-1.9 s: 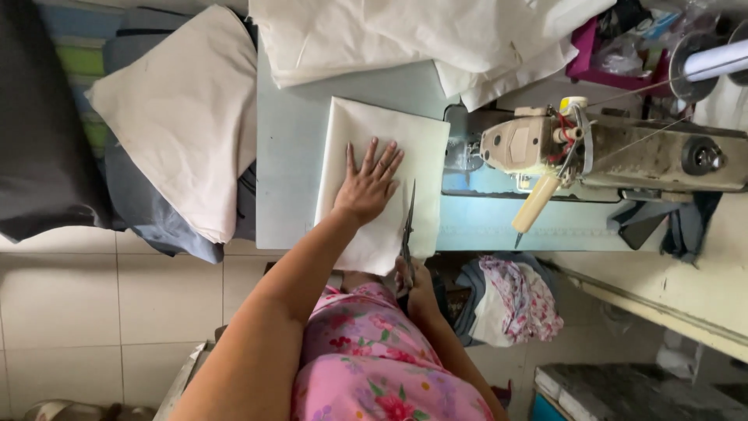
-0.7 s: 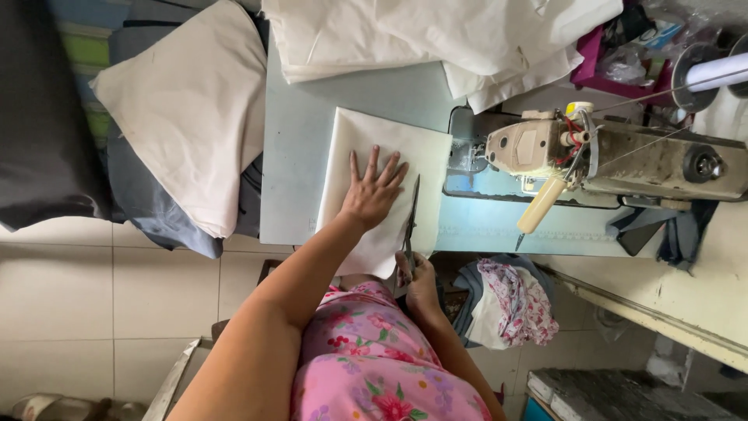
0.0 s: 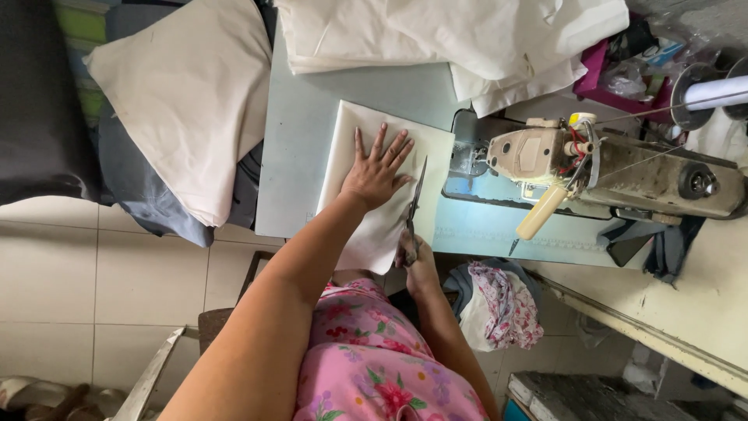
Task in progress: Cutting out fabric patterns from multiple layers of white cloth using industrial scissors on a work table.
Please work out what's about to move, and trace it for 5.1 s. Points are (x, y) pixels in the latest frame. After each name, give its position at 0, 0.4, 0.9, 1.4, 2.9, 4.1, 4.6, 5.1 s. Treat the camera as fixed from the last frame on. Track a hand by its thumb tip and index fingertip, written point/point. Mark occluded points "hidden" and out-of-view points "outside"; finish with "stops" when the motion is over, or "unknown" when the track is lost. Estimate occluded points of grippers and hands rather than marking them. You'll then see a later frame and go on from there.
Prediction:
large metal scissors: (413, 210) (413, 209) (415, 200) (418, 189) (428, 158) (451, 270) (390, 268) (422, 241)
small folded white cloth: (381, 187) (381, 187) (381, 187) (381, 187) (381, 187) (369, 148) (372, 165) (374, 170)
right hand: (399, 231)/(399, 252) (402, 228)/(403, 250) (407, 217)/(406, 238) (410, 204)/(410, 227) (416, 174)/(416, 196) (426, 294)/(427, 305) (394, 300)/(401, 305) (446, 270)/(409, 274)

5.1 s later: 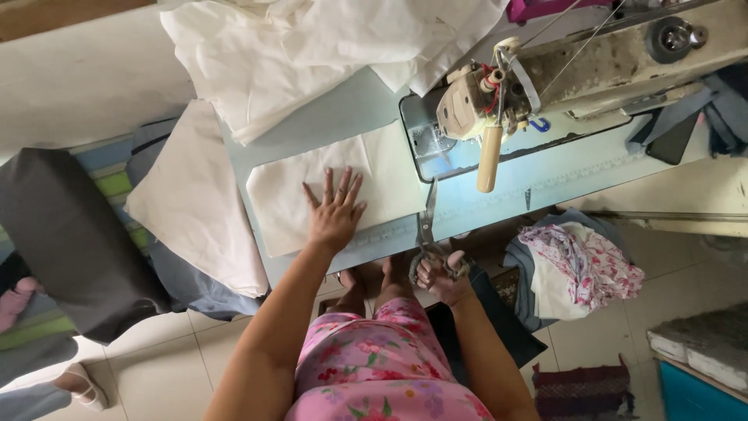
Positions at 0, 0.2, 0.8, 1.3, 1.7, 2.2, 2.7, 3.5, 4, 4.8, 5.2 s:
large metal scissors: (425, 232) (425, 236) (419, 245) (421, 252) (422, 246) (427, 228) (480, 215) (571, 175) (560, 165) hidden hidden
small folded white cloth: (337, 189) (333, 190) (335, 197) (339, 204) (340, 209) (346, 219) (340, 214) (331, 51) (410, 13) outside outside
crumpled white cloth scraps: (421, 35) (421, 35) (421, 35) (421, 35) (421, 35) (421, 35) (421, 35) (421, 35) outside outside outside
left hand: (364, 202)/(361, 174) (362, 204)/(360, 175) (364, 216)/(363, 185) (366, 228)/(368, 195) (367, 234)/(370, 201) (369, 248)/(373, 215) (348, 205)/(341, 183) (343, 26)/(330, 6) (443, 17)/outside (225, 247)/(210, 244) (223, 270)/(231, 267)
right hand: (461, 250)/(427, 268) (452, 263)/(431, 275) (441, 276)/(426, 282) (441, 265)/(424, 279) (438, 254)/(420, 267) (438, 243)/(425, 259) (473, 228)/(476, 235) (551, 192)/(571, 204) (553, 180)/(569, 170) (340, 194)/(334, 180) (379, 178)/(376, 162)

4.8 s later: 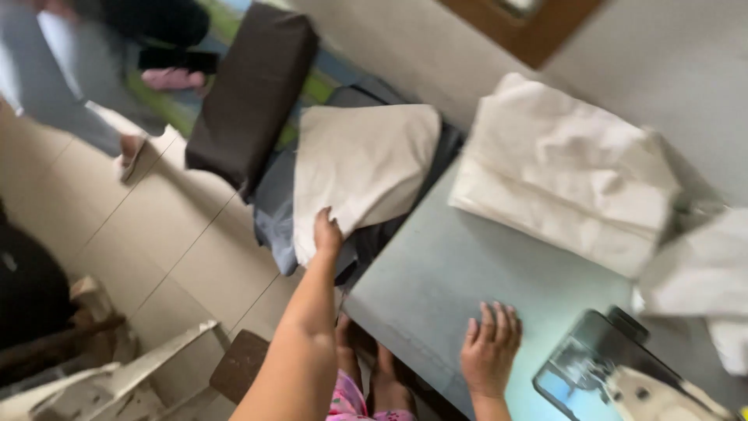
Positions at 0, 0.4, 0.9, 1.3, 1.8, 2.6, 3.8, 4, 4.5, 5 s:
large white cloth: (356, 166) (368, 168) (369, 173) (371, 176) (368, 166) (489, 264) (478, 283) (485, 287) (481, 292) (462, 321)
left hand: (334, 217)/(329, 203) (311, 225)/(316, 227) (309, 231)/(309, 232) (316, 241)/(316, 234) (319, 225)/(315, 227) (462, 398)/(473, 381) (344, 197)/(330, 184) (414, 364)/(437, 333) (394, 374)/(416, 356) (320, 329)/(310, 322)
right hand: (474, 323)/(483, 309) (499, 332)/(512, 318) (492, 328)/(506, 317) (484, 327)/(498, 316) (485, 324)/(499, 312) (497, 390)/(513, 389) outside (488, 413)/(497, 397) (507, 419)/(500, 413) (514, 399)/(509, 403)

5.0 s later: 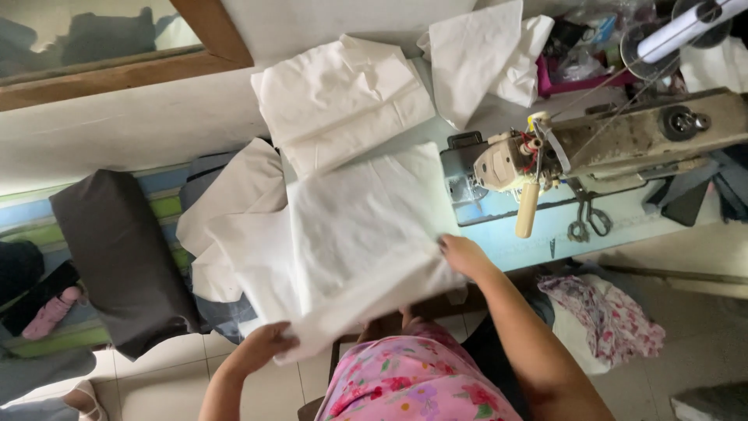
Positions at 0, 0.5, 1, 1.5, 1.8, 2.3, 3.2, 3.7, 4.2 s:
large white cloth: (356, 240) (388, 259) (386, 256) (383, 258) (383, 255) (391, 255) (350, 241) (395, 245) (438, 252)
left hand: (297, 339)/(287, 343) (313, 247)/(305, 237) (307, 253)/(303, 247) (309, 250)/(301, 245) (312, 248)/(300, 244) (315, 249)/(303, 245) (369, 245)/(372, 221) (427, 252)/(430, 225) (394, 266)/(400, 242)
right hand: (442, 246)/(445, 251) (455, 248)/(466, 225) (467, 203)/(472, 210) (464, 201)/(470, 208) (463, 198)/(473, 207) (418, 226)/(419, 205) (426, 250)/(427, 223) (488, 253)/(484, 247) (512, 231)/(521, 213)

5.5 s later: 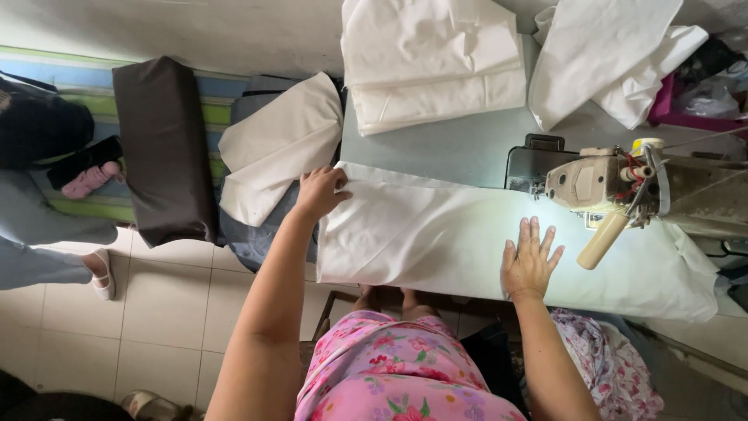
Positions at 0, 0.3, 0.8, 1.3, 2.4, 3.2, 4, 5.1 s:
large white cloth: (491, 240) (492, 239) (498, 236) (496, 238) (445, 216) (446, 219) (449, 218) (440, 207)
left hand: (349, 196)/(342, 180) (328, 178)/(325, 167) (365, 220)/(362, 198) (338, 176)/(327, 172) (408, 199)/(415, 196) (406, 302)/(416, 286) (378, 292)/(391, 275) (342, 235)/(348, 210)
right hand: (510, 241)/(525, 220) (510, 241)/(525, 221) (508, 242)/(525, 221) (510, 241)/(525, 221) (488, 224)/(456, 212) (459, 260)/(476, 237) (465, 266)/(470, 260) (462, 246)/(466, 238)

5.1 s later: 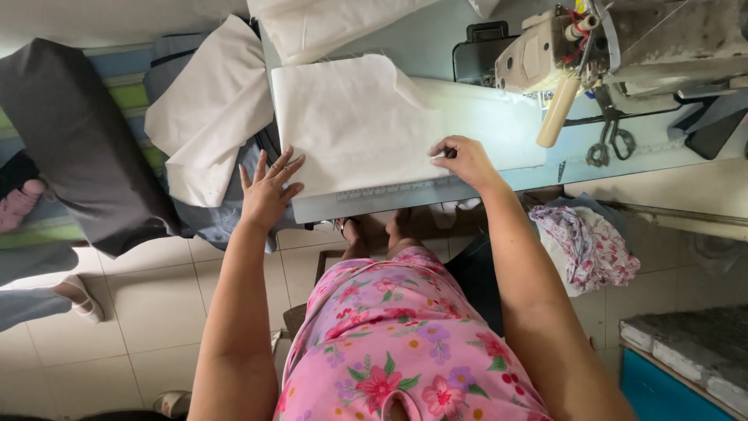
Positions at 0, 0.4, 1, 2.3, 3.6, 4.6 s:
large metal scissors: (610, 129) (610, 129) (610, 129) (610, 129) (610, 129) (578, 182)
large white cloth: (397, 129) (397, 125) (396, 125) (395, 122) (412, 151) (382, 106)
left hand: (303, 185)/(301, 156) (310, 206)/(290, 182) (300, 197)/(285, 181) (293, 200)/(289, 179) (349, 162)/(345, 134) (375, 120)/(375, 92)
right hand: (429, 163)/(430, 154) (429, 165)/(433, 155) (436, 165)/(438, 155) (436, 163)/(434, 143) (400, 180)/(388, 153) (565, 205)/(557, 213)

